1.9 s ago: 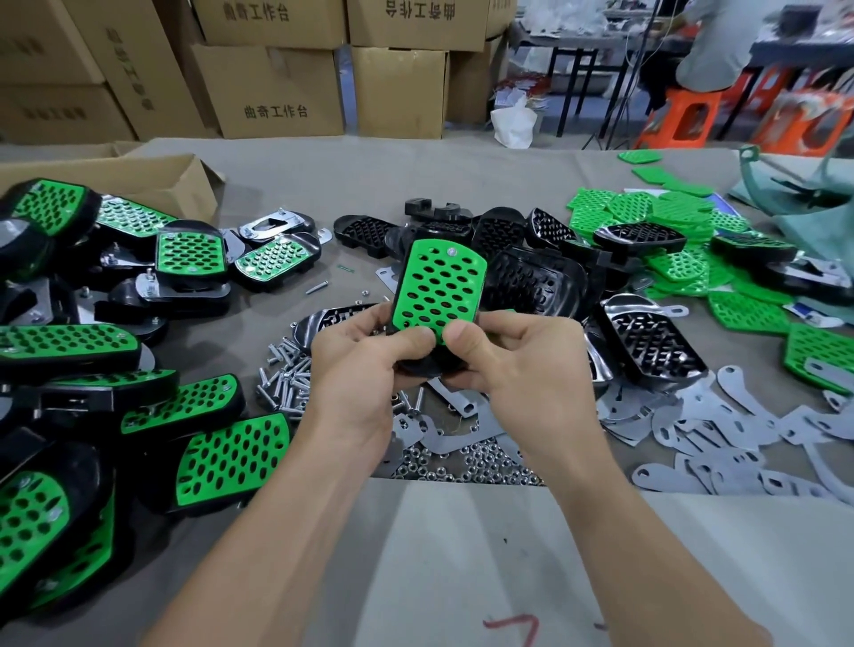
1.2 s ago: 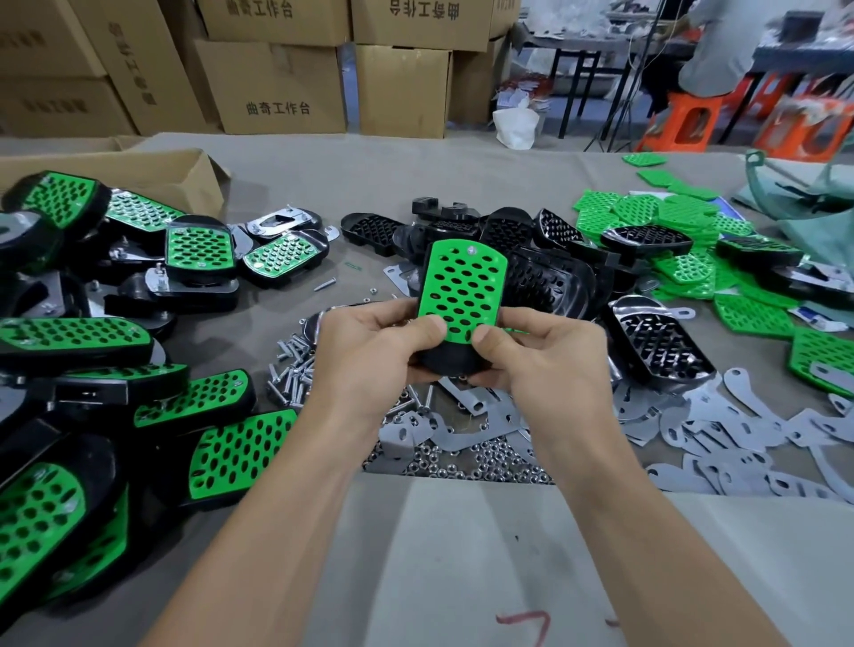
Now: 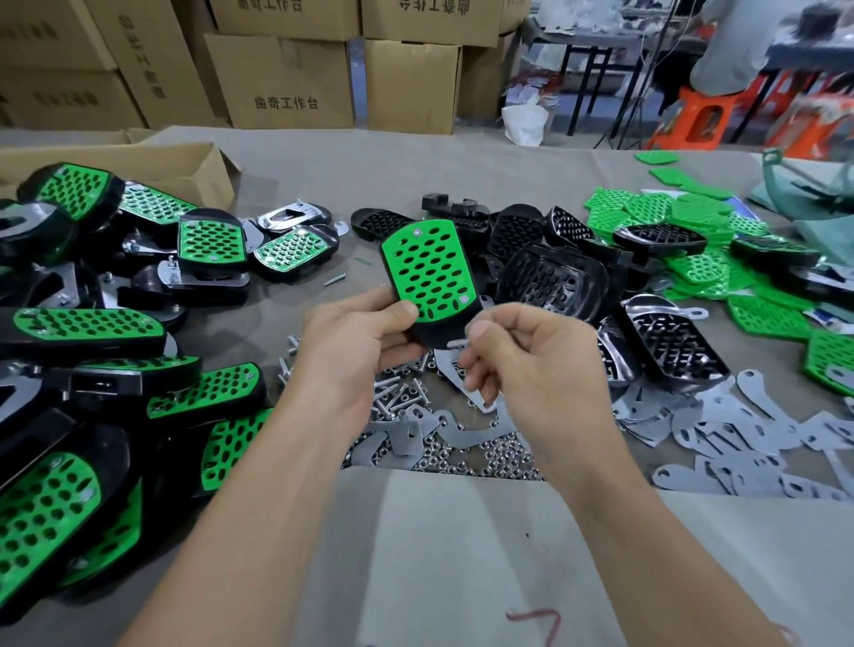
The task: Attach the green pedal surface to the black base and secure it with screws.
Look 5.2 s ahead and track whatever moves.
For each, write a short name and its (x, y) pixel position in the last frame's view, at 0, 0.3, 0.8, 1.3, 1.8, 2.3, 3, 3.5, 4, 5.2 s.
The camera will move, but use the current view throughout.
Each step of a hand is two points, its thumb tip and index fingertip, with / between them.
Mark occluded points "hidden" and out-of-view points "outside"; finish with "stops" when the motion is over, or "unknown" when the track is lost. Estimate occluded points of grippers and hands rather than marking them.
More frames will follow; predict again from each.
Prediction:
black pedal with green perforated surface: (432, 280) (470, 289) (475, 296) (471, 300) (466, 293) (478, 295) (469, 301) (470, 299) (474, 296) (490, 292)
small silver screw: (458, 343) (473, 328) (477, 337) (475, 326) (472, 315) (481, 309) (511, 308) (487, 322) (478, 341) hidden
left hand: (415, 312)/(425, 289) (448, 325)/(462, 303) (461, 335)/(474, 308) (467, 340)/(476, 322) (459, 327)/(474, 318) (469, 334)/(487, 327) (460, 330)/(476, 315) (462, 329)/(480, 316) (464, 335)/(471, 308) (465, 324)/(487, 299)
right hand: (475, 332)/(466, 347) (490, 318)/(482, 326) (489, 324)/(482, 331) (477, 315)/(493, 287) (469, 326)/(473, 303) (494, 313)/(493, 327) (514, 312)/(505, 303) (501, 326)/(497, 314) (486, 341)/(484, 344) (477, 324)/(489, 300)

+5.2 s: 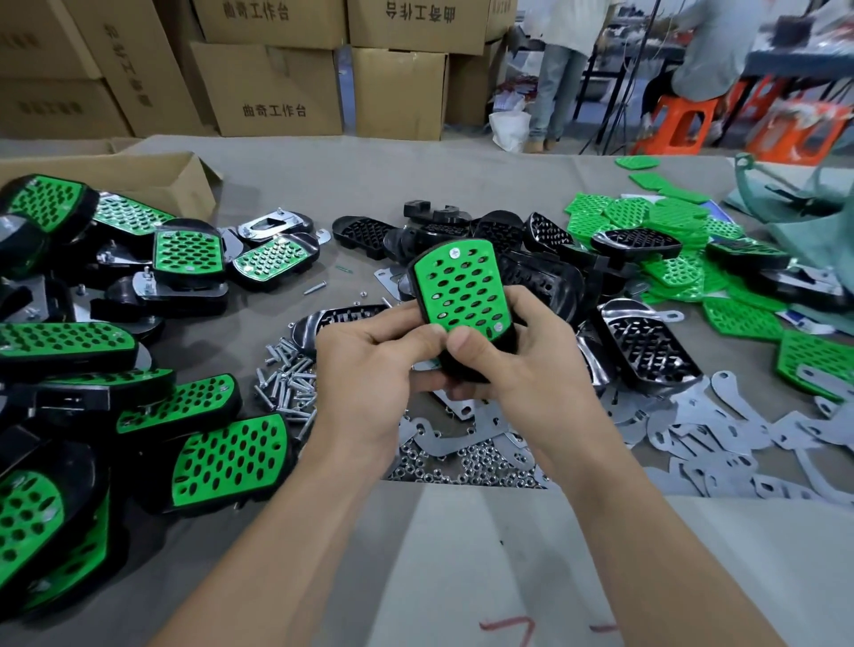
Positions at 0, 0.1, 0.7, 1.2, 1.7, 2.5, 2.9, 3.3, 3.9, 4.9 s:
black pedal with green perforated surface: (462, 300) (463, 300) (473, 308) (456, 319) (452, 319) (459, 325) (457, 329) (432, 355) (453, 376) (464, 397)
small silver screw: hidden hidden hidden hidden hidden hidden hidden (420, 392) (433, 406) (446, 428)
left hand: (438, 332)/(458, 307) (440, 333)/(457, 310) (483, 349)/(466, 314) (439, 349)/(448, 320) (439, 353)/(443, 325) (436, 364)/(443, 331) (442, 343)/(450, 331) (412, 298)/(426, 300) (454, 322)/(465, 308) (459, 344)/(473, 324)
right hand: (447, 333)/(461, 308) (448, 329)/(467, 308) (467, 328)/(457, 316) (480, 335)/(458, 327) (472, 336)/(454, 330) (471, 356)/(459, 337) (474, 352)/(460, 338) (449, 374)/(433, 351) (466, 327)/(453, 327) (463, 331)/(464, 362)

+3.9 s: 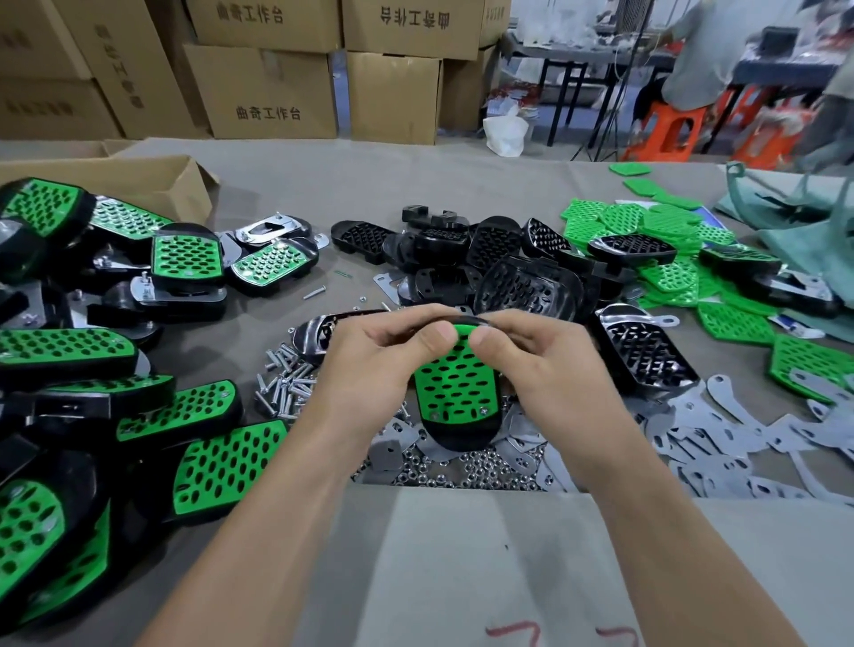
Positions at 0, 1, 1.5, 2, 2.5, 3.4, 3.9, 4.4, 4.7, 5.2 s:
black pedal with green perforated surface: (458, 382) (468, 403) (475, 395) (461, 418) (457, 425) (456, 428) (444, 435) (451, 437) stops
small silver screw: (438, 412) (451, 434) (450, 425) (434, 444) (430, 455) (428, 456) (422, 471) (423, 470) (428, 479) (426, 472)
left hand: (459, 328)/(469, 314) (463, 350)/(477, 330) (457, 342)/(476, 324) (453, 370)/(462, 350) (431, 420)/(465, 355) (427, 427)/(465, 362) (405, 462)/(441, 376) (404, 481)/(445, 382) (413, 488)/(458, 383) (402, 471)/(453, 378)
right hand: (470, 333)/(457, 332) (467, 337)/(468, 368) (471, 326)/(469, 352) (476, 382)/(461, 377) (472, 424)/(475, 389) (469, 418)/(456, 382) (476, 446)/(445, 393) (473, 449)/(452, 388) (478, 472)/(460, 404) (474, 470)/(454, 394)

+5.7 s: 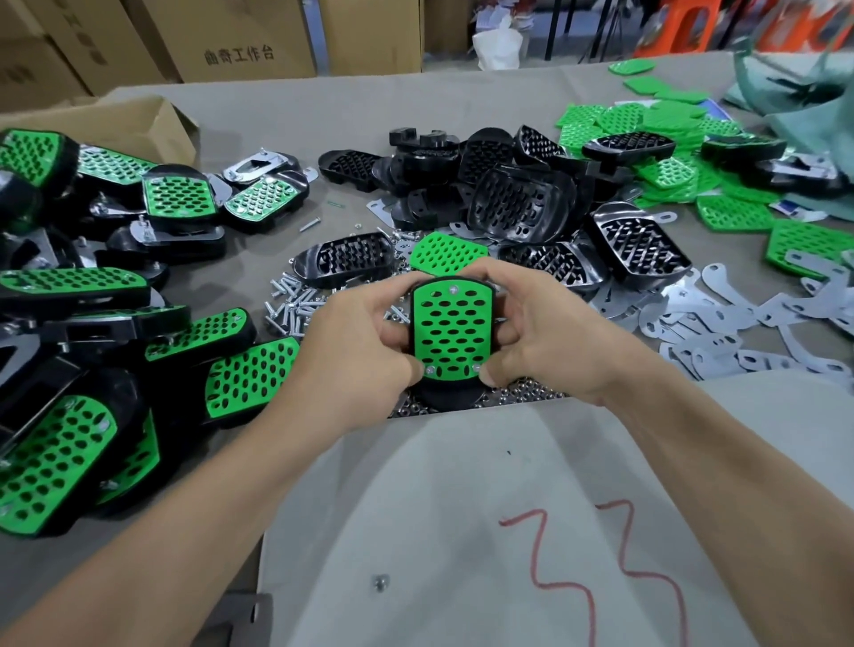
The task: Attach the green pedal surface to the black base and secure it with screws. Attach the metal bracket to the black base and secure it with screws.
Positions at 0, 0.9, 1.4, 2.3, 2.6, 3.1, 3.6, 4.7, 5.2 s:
black pedal with green perforated surface: (452, 339) (451, 340) (452, 338) (454, 337) (461, 308) (545, 473) (524, 521) (515, 499) (535, 484)
small silver screw: (431, 370) (431, 369) (429, 371) (427, 367) (437, 346) hidden hidden hidden hidden
left hand: (409, 375)/(449, 281) (409, 367)/(439, 292) (413, 380)/(452, 282) (408, 359)/(443, 288) (415, 335)/(440, 259) (466, 445)/(515, 447) (503, 581)/(505, 406) (499, 553)/(485, 406) (525, 545)/(500, 388)
right hand: (484, 381)/(445, 303) (484, 378)/(449, 297) (463, 388)/(445, 298) (464, 365)/(442, 291) (501, 334)/(467, 277) (596, 475)/(567, 465) (568, 504)/(568, 520) (571, 367)/(590, 373) (633, 328)/(589, 310)

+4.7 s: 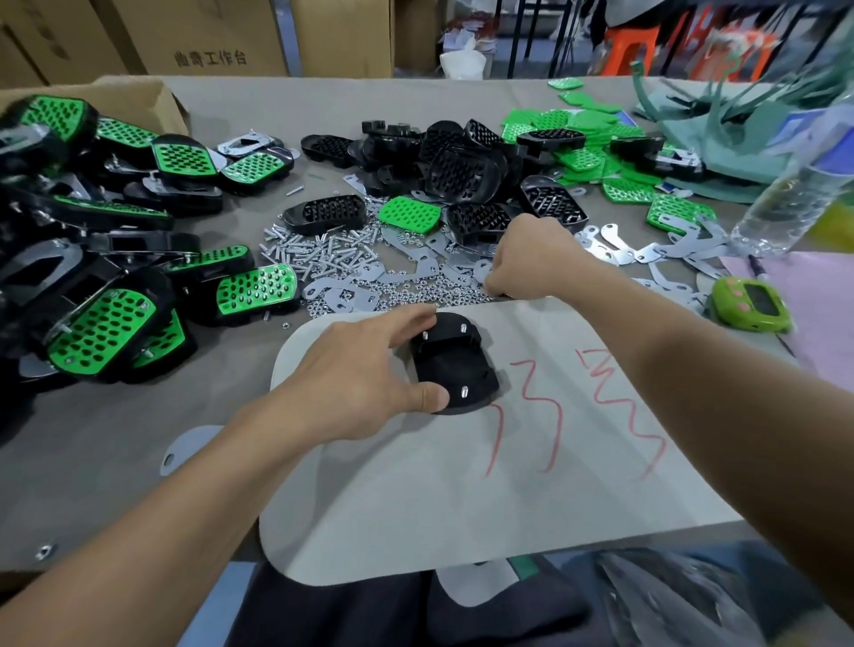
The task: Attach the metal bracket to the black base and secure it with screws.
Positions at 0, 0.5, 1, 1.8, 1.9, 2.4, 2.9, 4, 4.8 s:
black pedal with green perforated surface: (454, 363) (467, 351) (471, 328) stops
flat angled metal bracket: hidden hidden (502, 269) (563, 299) (560, 316) stops
flat angled metal bracket: hidden hidden hidden hidden hidden (587, 244) (589, 254) (502, 293) (497, 301)
left hand: (441, 397)/(433, 302) (458, 384)/(444, 291) (463, 359)/(450, 275) (463, 359)/(453, 275) (462, 359)/(453, 274) (462, 357)/(454, 274) (462, 356)/(453, 274) (466, 357)/(450, 266) (465, 350)/(445, 265)
right hand: (499, 285)/(512, 288) (545, 260)/(516, 252) (512, 254)/(500, 257) (567, 282)/(560, 277) (586, 265)/(576, 267) (587, 266)/(579, 253) (594, 234)/(582, 224) (488, 278)/(501, 296) (507, 279)/(508, 291)

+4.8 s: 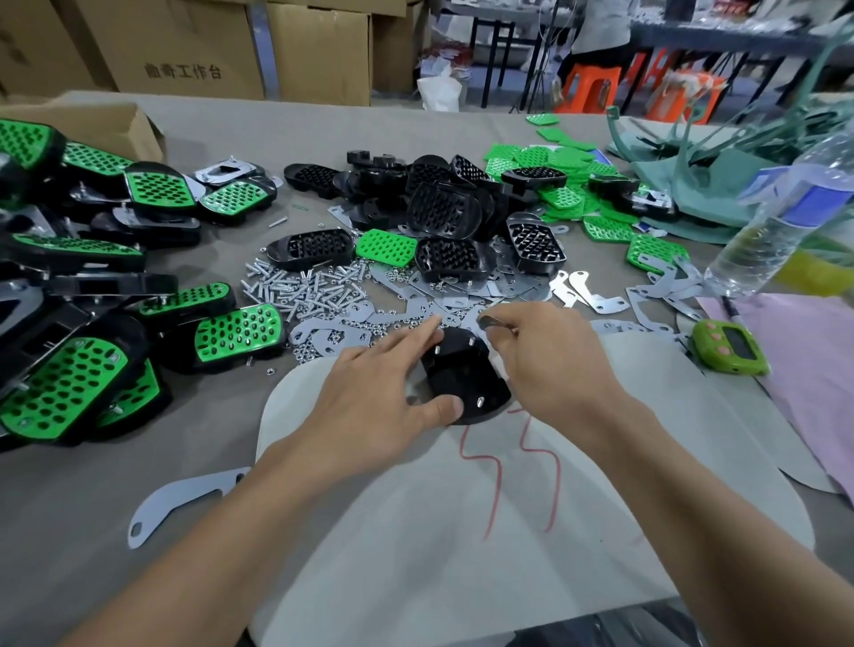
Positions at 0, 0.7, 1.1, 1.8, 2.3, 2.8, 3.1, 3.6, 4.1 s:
flat angled metal bracket: (491, 347) (493, 342) (467, 344) (470, 351) (476, 360) (476, 356) (478, 360) (479, 356) (472, 351)
left hand: (461, 399)/(438, 308) (464, 401)/(437, 303) (464, 404)/(432, 302) (464, 399)/(446, 324) (464, 397)/(448, 324) (484, 391)/(456, 332) (485, 391)/(453, 330) (492, 383)/(449, 321) (485, 380)/(456, 330)
right hand: (501, 325)/(501, 336) (497, 343)/(495, 341) (469, 335)/(477, 324) (470, 340)/(471, 332) (475, 387)/(469, 330) (476, 369)/(462, 328) (485, 377)/(471, 327) (486, 389)/(475, 331) (489, 401)/(473, 370)

